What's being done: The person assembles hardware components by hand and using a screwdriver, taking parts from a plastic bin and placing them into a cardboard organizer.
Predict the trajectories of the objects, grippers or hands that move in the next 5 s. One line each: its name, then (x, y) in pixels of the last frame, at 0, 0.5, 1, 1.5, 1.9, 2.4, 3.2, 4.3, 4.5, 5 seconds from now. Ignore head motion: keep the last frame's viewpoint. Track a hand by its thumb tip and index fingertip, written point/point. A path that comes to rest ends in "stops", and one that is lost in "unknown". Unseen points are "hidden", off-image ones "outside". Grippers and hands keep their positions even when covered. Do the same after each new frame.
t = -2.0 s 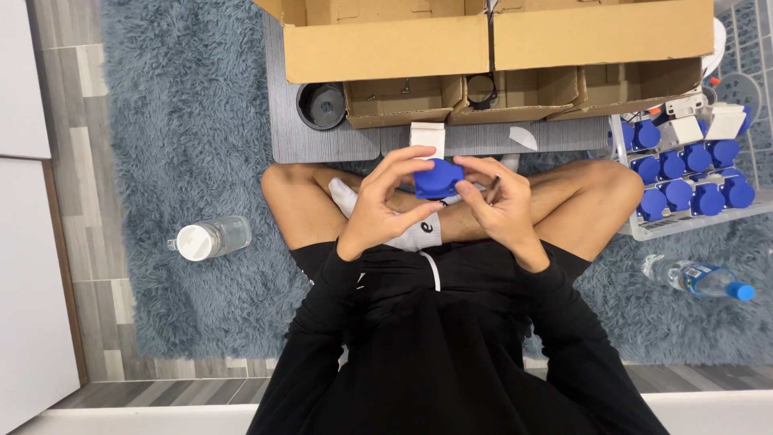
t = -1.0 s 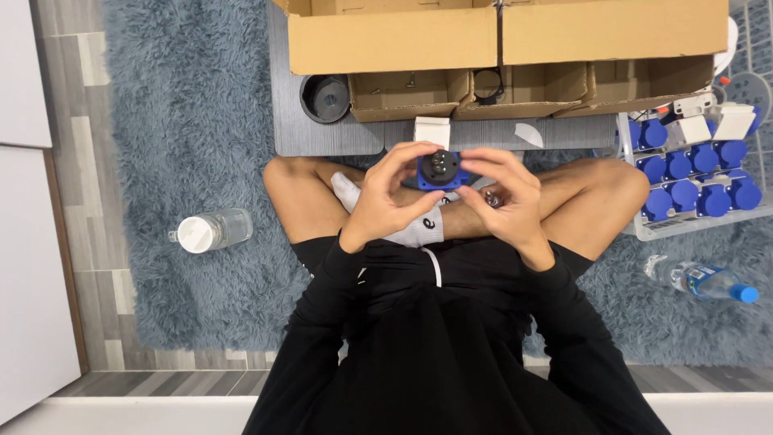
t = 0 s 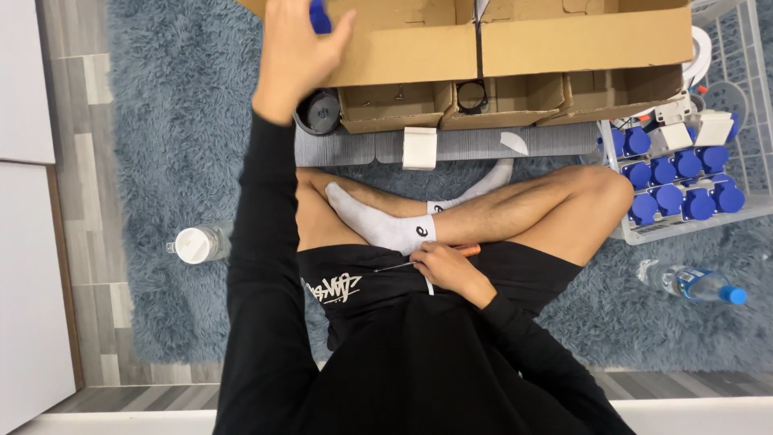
blue socket cover with black core: (329, 30) (313, 23) (313, 23) (313, 23) hidden hidden hidden hidden hidden hidden
white plastic socket housing: (419, 147) (421, 145) (427, 159) (444, 183) (448, 184) (446, 194) (438, 193) (424, 188) stops
thin white curved plastic piece: (515, 143) (515, 143) (515, 143) (515, 143) (515, 143) (515, 143) (515, 143) (511, 139) (504, 142) (503, 154)
right hand: (414, 265)/(415, 264) (416, 259)/(416, 253) (449, 201)/(443, 192) (454, 199)/(467, 155) (439, 208)/(480, 155) (433, 217)/(479, 169) (434, 214)/(467, 164) (484, 164)/(496, 151) (491, 163)/(492, 155) (503, 161)/(498, 157)

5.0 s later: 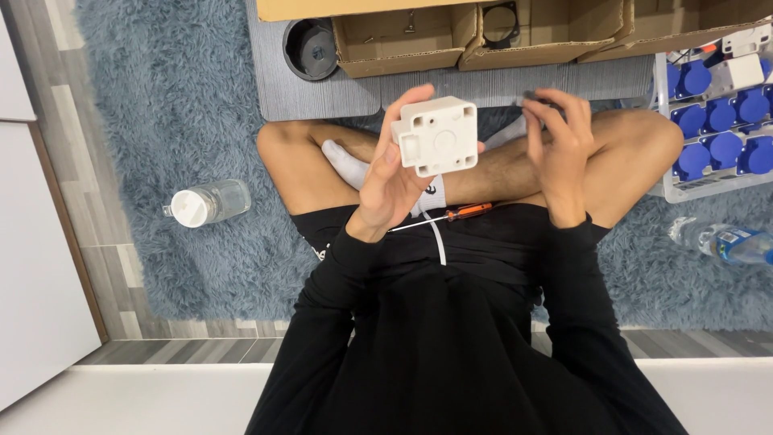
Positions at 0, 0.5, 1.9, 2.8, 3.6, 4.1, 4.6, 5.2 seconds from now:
white plastic socket housing: (436, 137) (440, 140) (441, 150) (442, 154) (438, 148) stops
thin white curved plastic piece: (531, 97) (482, 148) (478, 157) (465, 169) (486, 161) (470, 166) stops
left hand: (398, 150)/(427, 91) (393, 148)/(434, 102) (396, 157)/(432, 113) (408, 164)/(441, 117) (404, 162)/(428, 114) (417, 167)/(428, 113) stops
right hand: (531, 105)/(525, 101) (482, 152)/(489, 136) (471, 156)/(470, 147) (458, 168)/(458, 162) (480, 155)/(473, 146) (468, 158)/(455, 155) (462, 158)/(454, 157) (460, 156)/(455, 155)

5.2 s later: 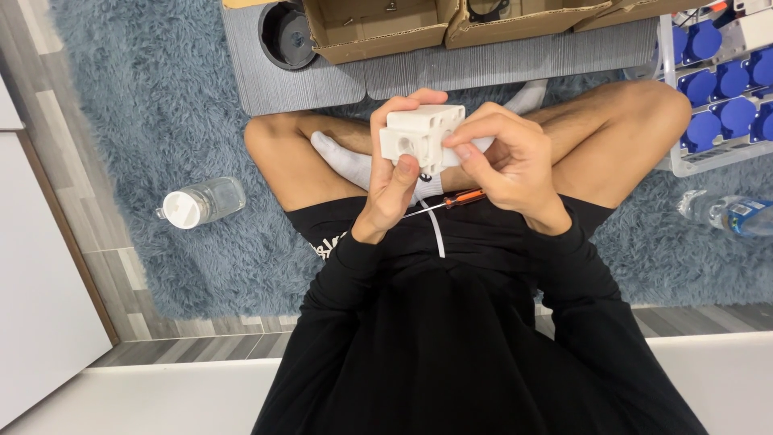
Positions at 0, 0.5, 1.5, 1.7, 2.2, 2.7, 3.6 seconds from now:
left hand: (404, 157)/(413, 101) (405, 156)/(413, 100) (407, 155)/(414, 103) (408, 152)/(416, 101) (406, 151)/(415, 103) (407, 148)/(412, 104) (421, 151)/(402, 93)
right hand: (452, 144)/(446, 142) (451, 142)/(444, 140) (448, 148)/(442, 148) (448, 149)/(444, 148) (446, 149)/(442, 146) (446, 146)/(441, 144) (487, 75)/(478, 74)

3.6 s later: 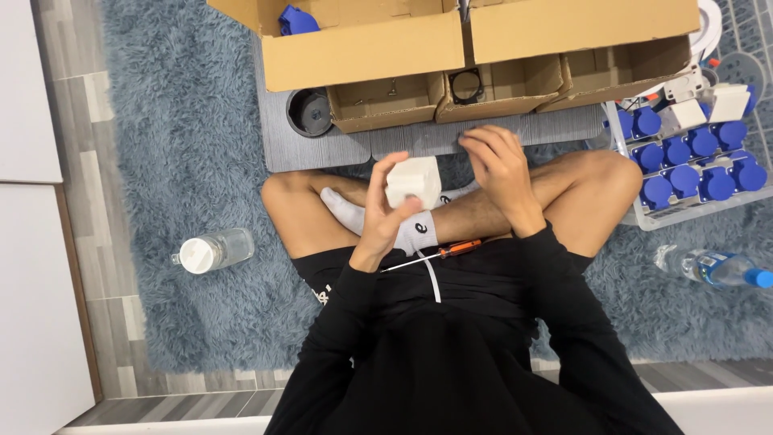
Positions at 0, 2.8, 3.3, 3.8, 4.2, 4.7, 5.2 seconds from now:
white plastic socket housing: (413, 182) hidden outside stops
white socket with blue cover: (685, 86) (685, 86) (685, 86) (708, 80) (728, 76) (736, 100) (469, 209)
left hand: (416, 201)/(400, 156) (408, 204)/(404, 192) (414, 202)/(407, 192) (410, 200)/(403, 191) (410, 203)/(401, 195) (413, 206)/(407, 198) (453, 235)/(448, 183)
right hand: (469, 143)/(461, 141) (681, 89)/(734, 47) unknown

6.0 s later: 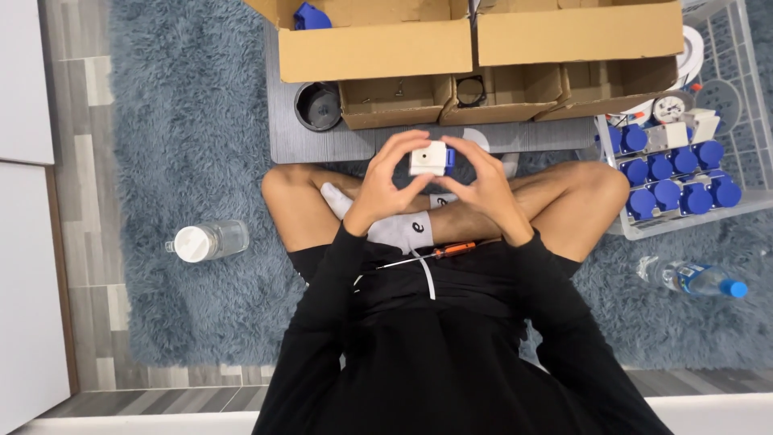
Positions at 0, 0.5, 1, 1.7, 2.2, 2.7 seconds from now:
white socket with blue cover: (431, 158) (435, 145) (445, 138) (446, 132) (444, 139) (445, 143)
black rubber gasket: (470, 91) (470, 91) (470, 91) (470, 91) (465, 92) (545, 76)
left hand: (433, 173)/(431, 144) (433, 153)/(433, 139) (428, 151)/(441, 147) (448, 156)/(436, 140) (437, 154)/(435, 139) (427, 154)/(432, 140)
right hand: (434, 179)/(441, 140) (433, 170)/(443, 132) (436, 168)/(446, 131) (484, 99)/(486, 91) (462, 79)/(510, 114) (559, 96)/(567, 80)

